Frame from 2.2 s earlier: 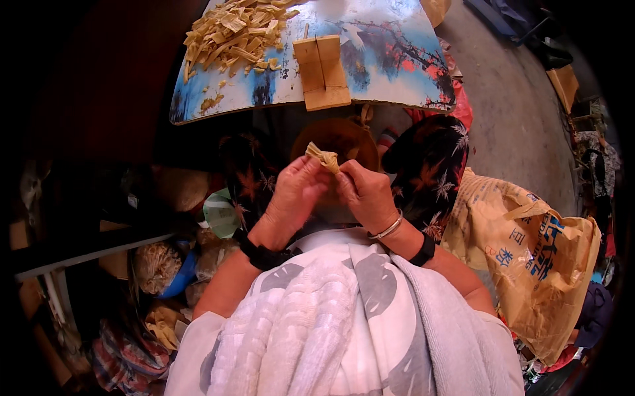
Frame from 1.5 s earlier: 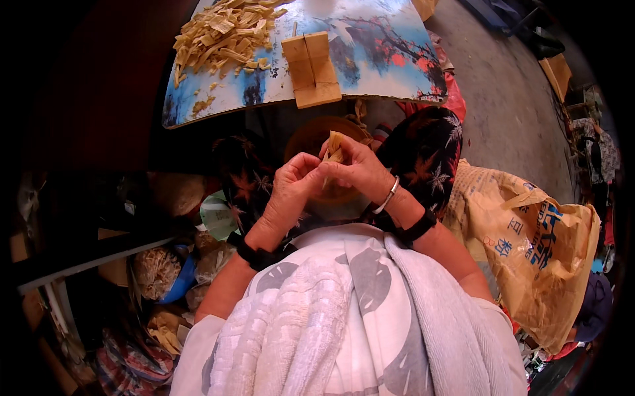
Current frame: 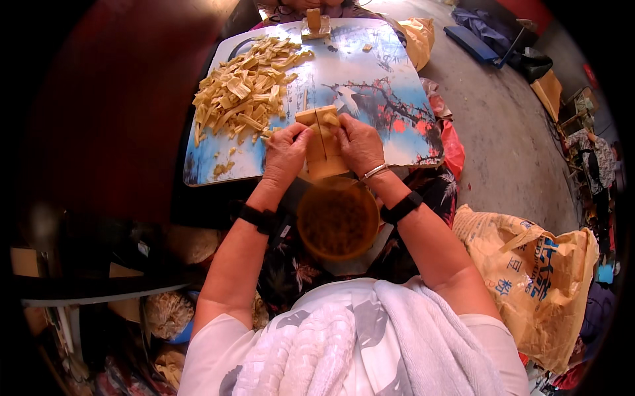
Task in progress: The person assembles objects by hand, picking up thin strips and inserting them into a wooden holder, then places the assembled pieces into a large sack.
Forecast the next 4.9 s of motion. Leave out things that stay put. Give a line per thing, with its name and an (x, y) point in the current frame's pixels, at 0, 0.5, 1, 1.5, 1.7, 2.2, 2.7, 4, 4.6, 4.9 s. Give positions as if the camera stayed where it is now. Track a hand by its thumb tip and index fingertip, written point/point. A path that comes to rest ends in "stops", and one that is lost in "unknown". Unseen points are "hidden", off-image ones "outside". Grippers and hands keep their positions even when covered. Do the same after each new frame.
long pale yellow tofu-skin strip: (317, 121) (321, 179) (338, 225) (333, 235) (326, 225) (328, 223) (320, 216) (323, 154) (296, 134) (302, 174)
left hand: (303, 130)/(303, 134) (318, 185)/(320, 180) (330, 226)/(334, 225) (322, 228)/(330, 222) (318, 226)/(325, 217) (319, 226)/(320, 226) (310, 219)/(312, 213) (307, 162)/(304, 164) (291, 135)/(293, 139) (301, 179)/(306, 175)
right hand: (336, 127)/(343, 127) (327, 197)/(334, 179) (331, 253)/(329, 248) (333, 221)/(335, 223) (329, 227)/(329, 227) (331, 225)/(328, 224) (338, 229)/(341, 226) (339, 146)/(337, 151) (339, 135)/(345, 133) (338, 191)/(345, 179)

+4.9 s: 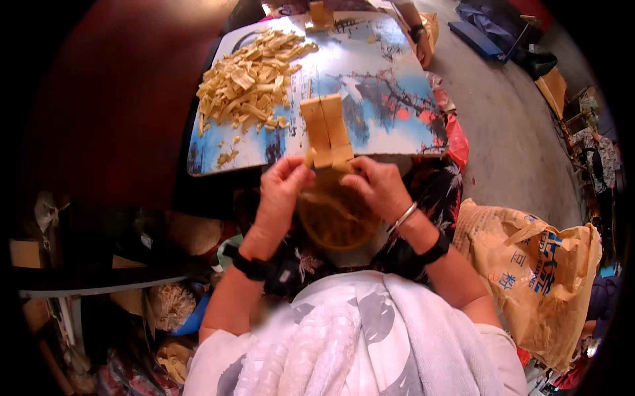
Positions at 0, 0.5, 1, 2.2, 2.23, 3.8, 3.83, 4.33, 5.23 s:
long pale yellow tofu-skin strip: (309, 161) (326, 219) (327, 220) (326, 206) (325, 201) (322, 207) (324, 209) (329, 154) (314, 145)
left hand: (307, 166)/(313, 162) (318, 206)/(329, 214) (313, 222)/(323, 215) (327, 203)/(328, 207) (327, 206)/(328, 211) (316, 221)/(321, 226) (317, 221)/(323, 227) (314, 167)/(315, 169) (311, 154)/(316, 151)
right hand: (344, 179)/(352, 167) (330, 223)/(326, 212) (336, 209)/(333, 207) (330, 201)/(324, 209) (328, 203)/(323, 210) (321, 207)/(321, 206) (320, 207)/(321, 206) (341, 147)/(342, 145) (337, 172)/(347, 157)

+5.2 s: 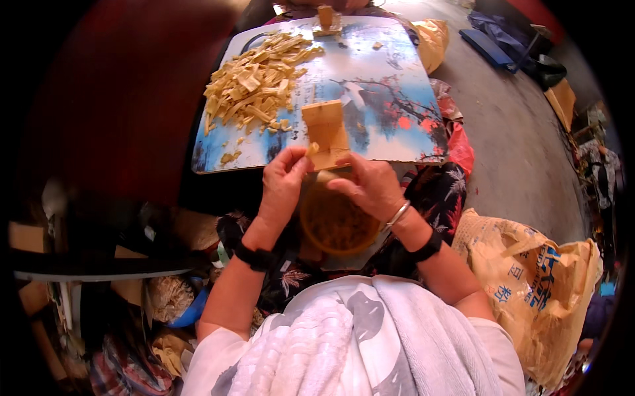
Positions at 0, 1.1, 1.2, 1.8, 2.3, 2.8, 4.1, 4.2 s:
long pale yellow tofu-skin strip: (312, 150) hidden hidden hidden hidden hidden (344, 194) (346, 197)
left hand: (308, 159)/(313, 156) (334, 207)/(343, 189) (336, 202)/(346, 184) (333, 164)/(330, 133) (354, 186)/(358, 162) (346, 191)/(347, 166) (339, 209)/(345, 213) (339, 211)/(344, 217)
right hand: (333, 177)/(344, 163) (350, 189)/(343, 196) (348, 192)/(348, 193) (343, 190)/(343, 170) (341, 192)/(342, 181) (345, 204)/(328, 204) (347, 188)/(349, 185) (351, 183)/(352, 183)

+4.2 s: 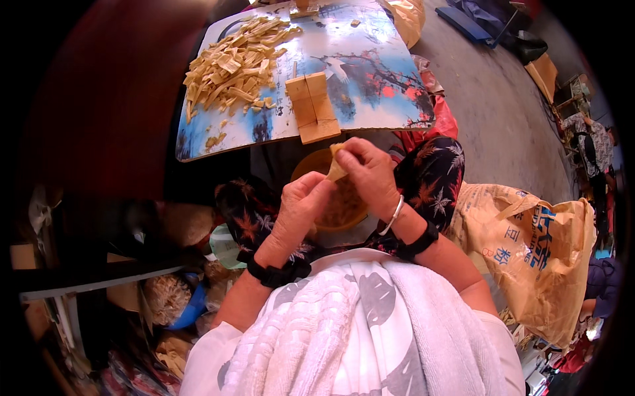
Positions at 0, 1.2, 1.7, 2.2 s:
long pale yellow tofu-skin strip: (336, 166) (307, 97) (287, 113) (315, 192)
left hand: (330, 182)/(336, 187) (293, 101)/(291, 103) (284, 119)/(291, 122) (310, 179)/(319, 180)
right hand: (340, 152)/(341, 152) (326, 92)/(333, 93) (332, 136)/(334, 130) (322, 207)/(321, 200)

